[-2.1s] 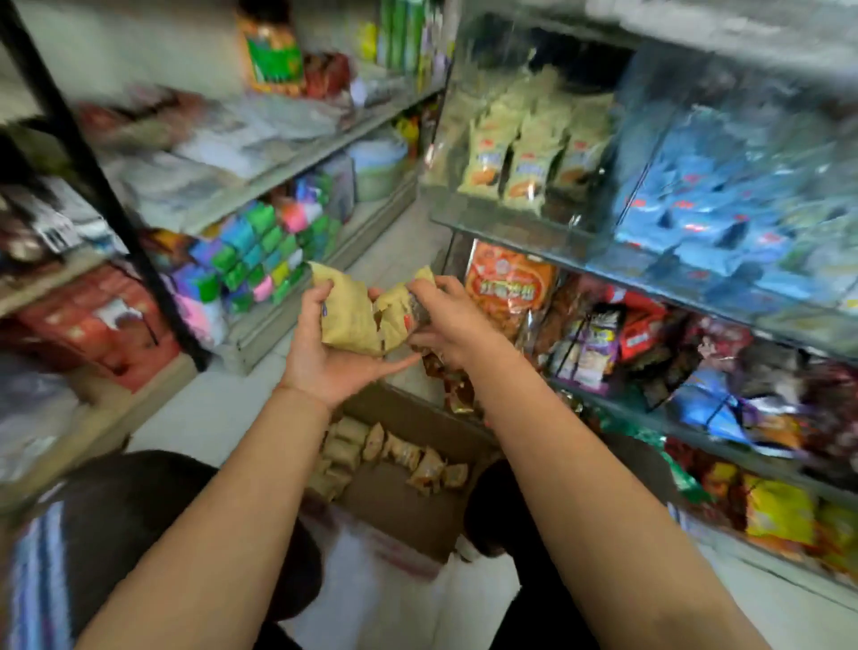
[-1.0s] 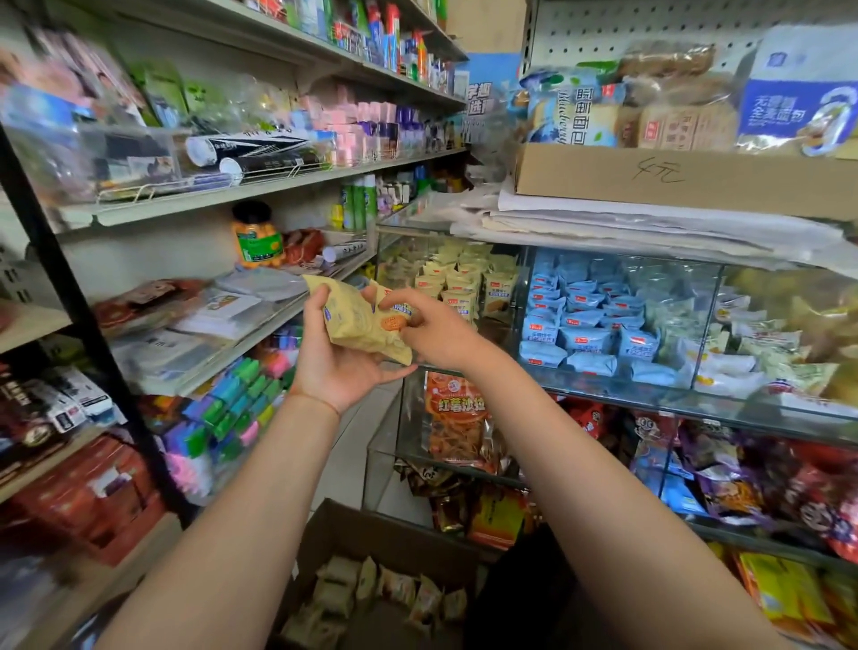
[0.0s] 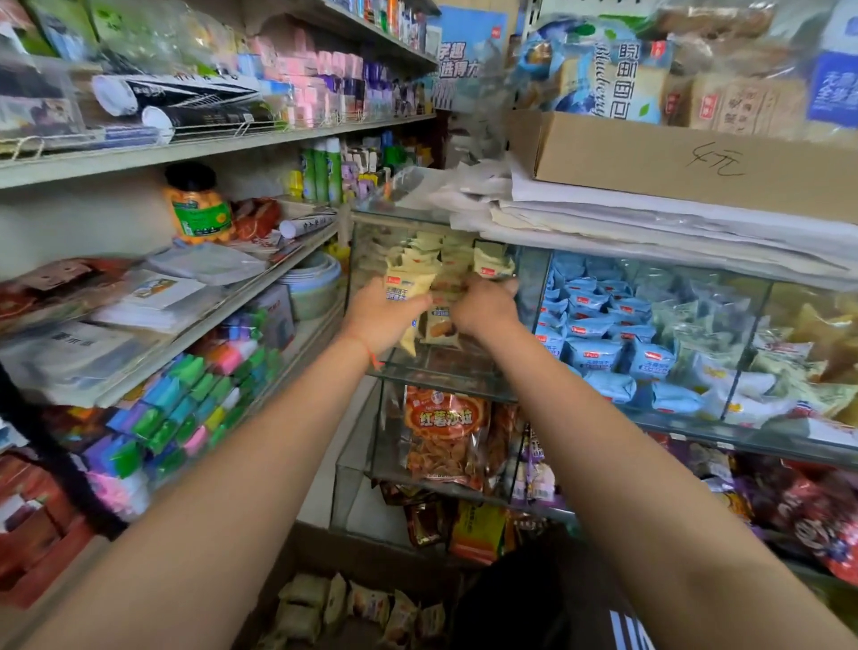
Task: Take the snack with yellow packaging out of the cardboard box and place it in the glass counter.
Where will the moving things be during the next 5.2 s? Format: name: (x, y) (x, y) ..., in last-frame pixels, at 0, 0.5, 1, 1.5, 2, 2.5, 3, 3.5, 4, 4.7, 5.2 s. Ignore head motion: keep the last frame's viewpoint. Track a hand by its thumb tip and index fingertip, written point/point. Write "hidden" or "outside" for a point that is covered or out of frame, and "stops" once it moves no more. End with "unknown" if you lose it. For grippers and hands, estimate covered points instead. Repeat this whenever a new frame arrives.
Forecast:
yellow snack packet: (406, 295) (416, 320) (415, 314) (422, 304) (485, 325) (486, 308) (493, 309) stops
yellow snack packet: (444, 319) (446, 309) (445, 313) (442, 314) (438, 316) (438, 316) (436, 313) (440, 309) (438, 302) (439, 311) (443, 312)
left hand: (433, 296)/(419, 298) (428, 323)/(390, 310) (424, 318)/(390, 307) (446, 323)/(409, 278) (443, 341)/(411, 288) (443, 339)/(411, 294) (424, 333)/(411, 333) (421, 335)/(411, 339) (414, 330)/(407, 339) (416, 340)/(409, 329) (416, 334)/(408, 305)
right hand: (461, 301)/(469, 287) (465, 311)/(476, 303) (466, 304)/(485, 280) (412, 327)/(421, 299) (490, 318)/(486, 295) (482, 322)/(488, 286) (453, 317)/(454, 294) (433, 359)/(435, 356) (430, 327)/(415, 311) (435, 321)/(435, 276) (448, 315)/(440, 275)

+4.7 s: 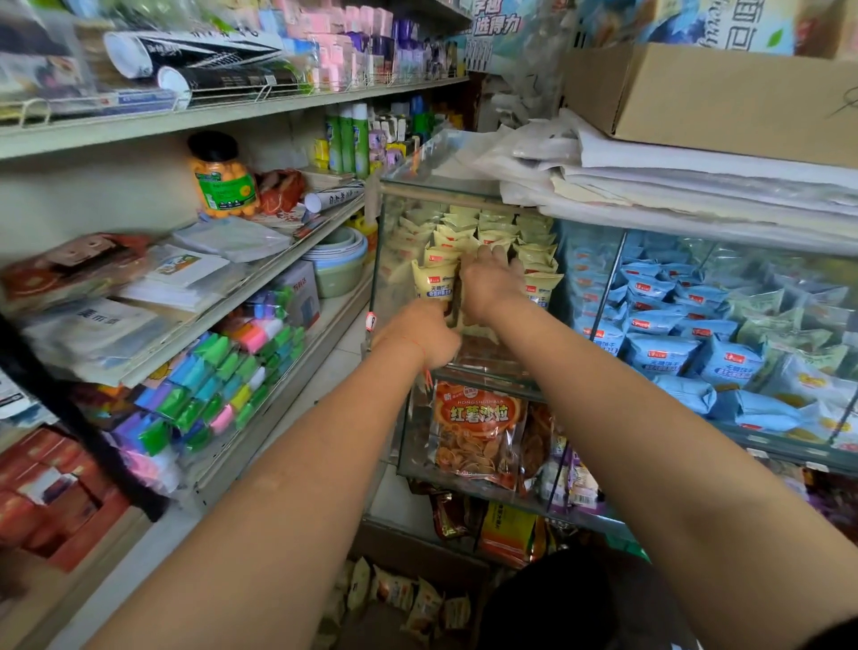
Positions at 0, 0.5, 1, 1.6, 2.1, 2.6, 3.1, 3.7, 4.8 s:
yellow snack packet: hidden hidden hidden hidden hidden outside (334, 605) (281, 546) (320, 550)
yellow snack packet: hidden hidden hidden outside (427, 626) (429, 611) (371, 626) (358, 621) (370, 625)
left hand: (450, 331)/(442, 317) (450, 323)/(440, 290) (454, 322)/(428, 275) (378, 388)/(376, 403) (334, 615)/(325, 622) outside/(303, 608) (330, 557)/(345, 582) (294, 523)/(306, 531) (330, 530)/(344, 524)
right hand: (471, 308)/(472, 257) (486, 302)/(478, 256) (488, 302)/(483, 261) (431, 365)/(433, 359) (377, 607)/(372, 586) (402, 634)/(419, 592) (365, 630)/(362, 612) (406, 494)/(381, 487) (384, 533)/(397, 493)

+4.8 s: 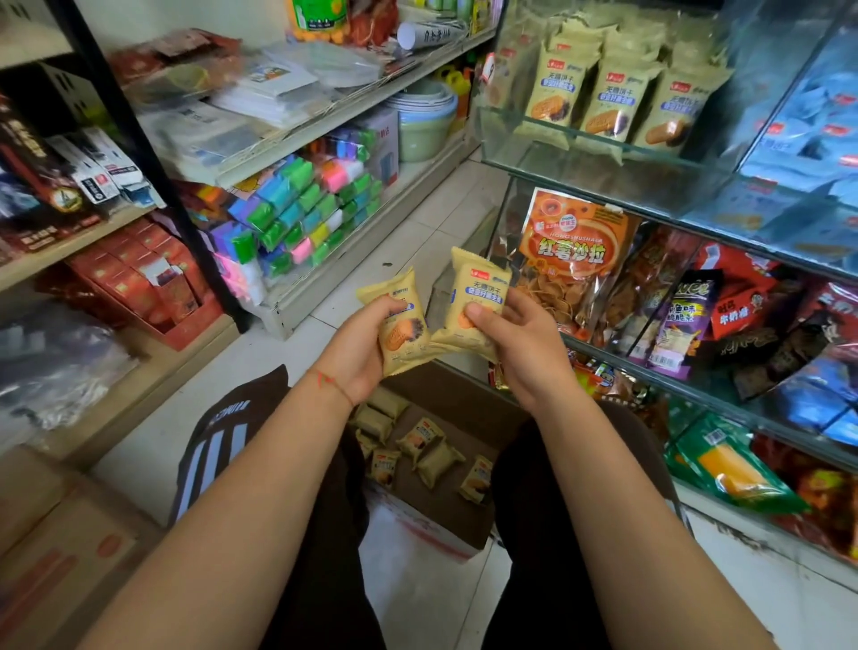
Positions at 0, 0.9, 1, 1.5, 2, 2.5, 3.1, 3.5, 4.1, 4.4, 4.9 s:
yellow snack packet: (398, 323) (507, 171) (509, 175) (512, 197) (613, 18) (545, 90) (545, 89) (545, 105) stops
yellow snack packet: (475, 304) (570, 6) (560, 29) outside outside outside outside outside outside outside hidden
left hand: (410, 306)/(423, 307) (530, 190)/(516, 110) (529, 193)/(520, 108) (548, 170)/(532, 95) (525, 85)/(524, 89) (522, 122)/(518, 113) (522, 123)/(519, 115) (521, 124)/(515, 119) (516, 122)/(524, 104) (422, 289)/(419, 295) (410, 431)/(403, 440)
right hand: (465, 312)/(479, 290) (549, 84)/(577, 74) (542, 98)/(569, 92) (594, 39)/(615, 29) outside/(622, 3) (527, 108)/(570, 109) (520, 100)/(531, 124) (513, 119)/(566, 126) (581, 86)/(595, 89) (449, 207)/(452, 207) (436, 445)/(447, 447)

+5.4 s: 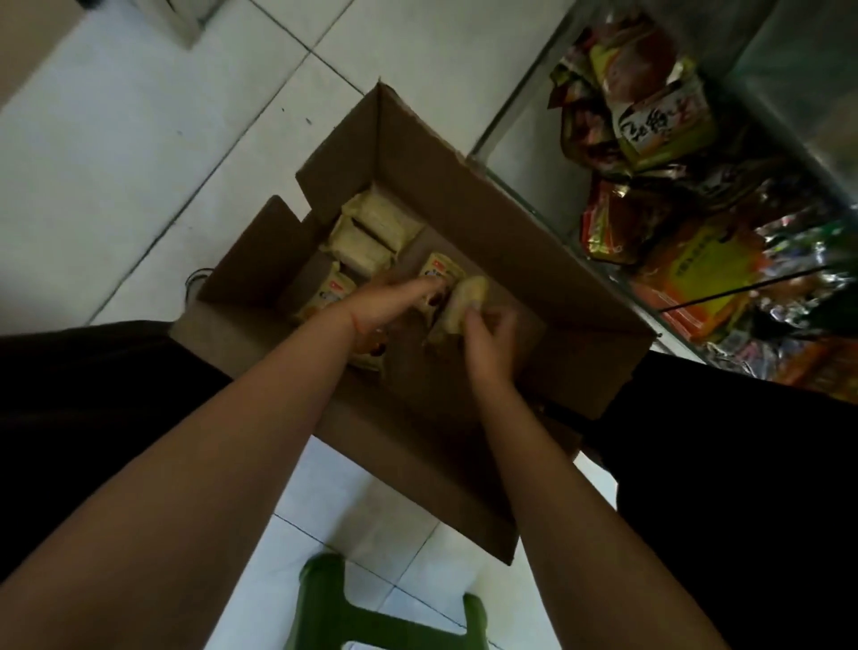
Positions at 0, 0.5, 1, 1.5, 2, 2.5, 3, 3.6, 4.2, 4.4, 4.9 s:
yellow snack packet: (463, 306) (382, 264) (378, 182) hidden hidden hidden hidden hidden hidden hidden hidden
yellow snack packet: (479, 341) (466, 307) hidden hidden hidden hidden hidden hidden hidden hidden hidden
left hand: (445, 281)/(428, 289) (403, 263)/(375, 254) unknown
right hand: (468, 313)/(479, 314) (431, 326)/(437, 319) unknown

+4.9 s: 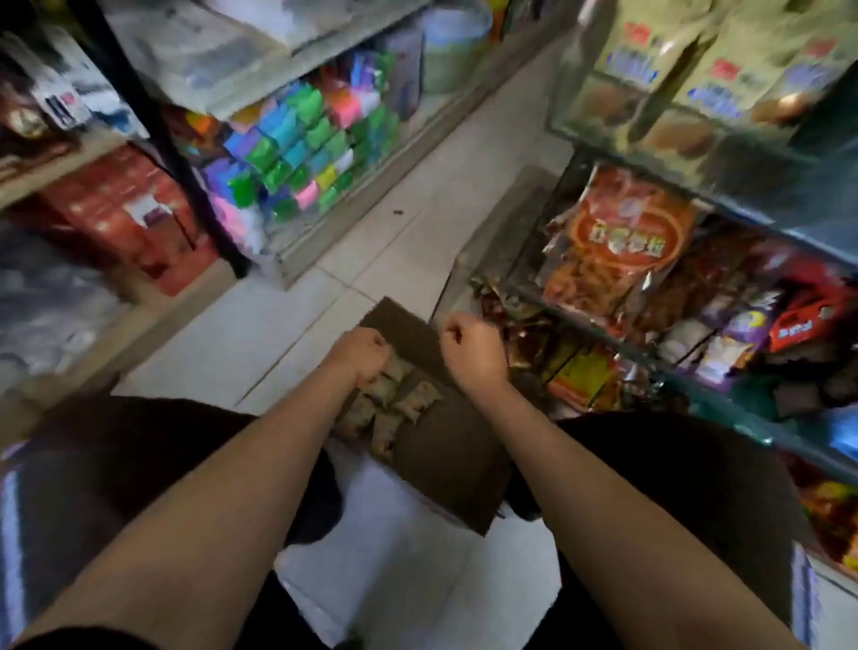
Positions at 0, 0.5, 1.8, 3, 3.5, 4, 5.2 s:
yellow snack packet: (357, 415) (358, 410) outside outside outside outside hidden
yellow snack packet: (418, 399) (417, 392) outside (822, 92) outside hidden hidden
yellow snack packet: (379, 389) (379, 389) hidden hidden hidden hidden (373, 368)
left hand: (386, 345)/(387, 358) (382, 414)/(362, 400) outside outside outside outside/(737, 2) (359, 375)/(362, 392)
right hand: (449, 329)/(444, 336) (399, 405)/(408, 390) outside outside outside outside (416, 416)/(408, 402)

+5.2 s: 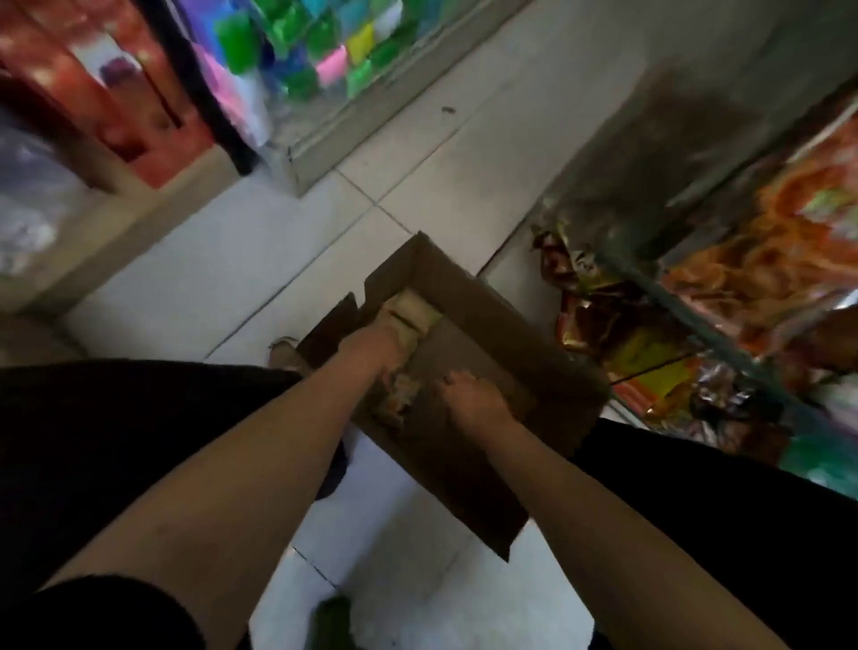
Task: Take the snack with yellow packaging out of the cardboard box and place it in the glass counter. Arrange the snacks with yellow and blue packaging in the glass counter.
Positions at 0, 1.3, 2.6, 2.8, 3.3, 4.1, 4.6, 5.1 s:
yellow snack packet: (395, 331) (700, 202) hidden hidden hidden hidden hidden hidden
yellow snack packet: (398, 398) outside hidden hidden hidden hidden hidden hidden
yellow snack packet: (414, 311) (414, 311) (414, 311) (414, 311) (414, 311) (414, 311) (404, 306) (457, 319)
left hand: (376, 334)/(378, 355) outside/(855, 147) unknown
right hand: (441, 400)/(433, 378) outside unknown

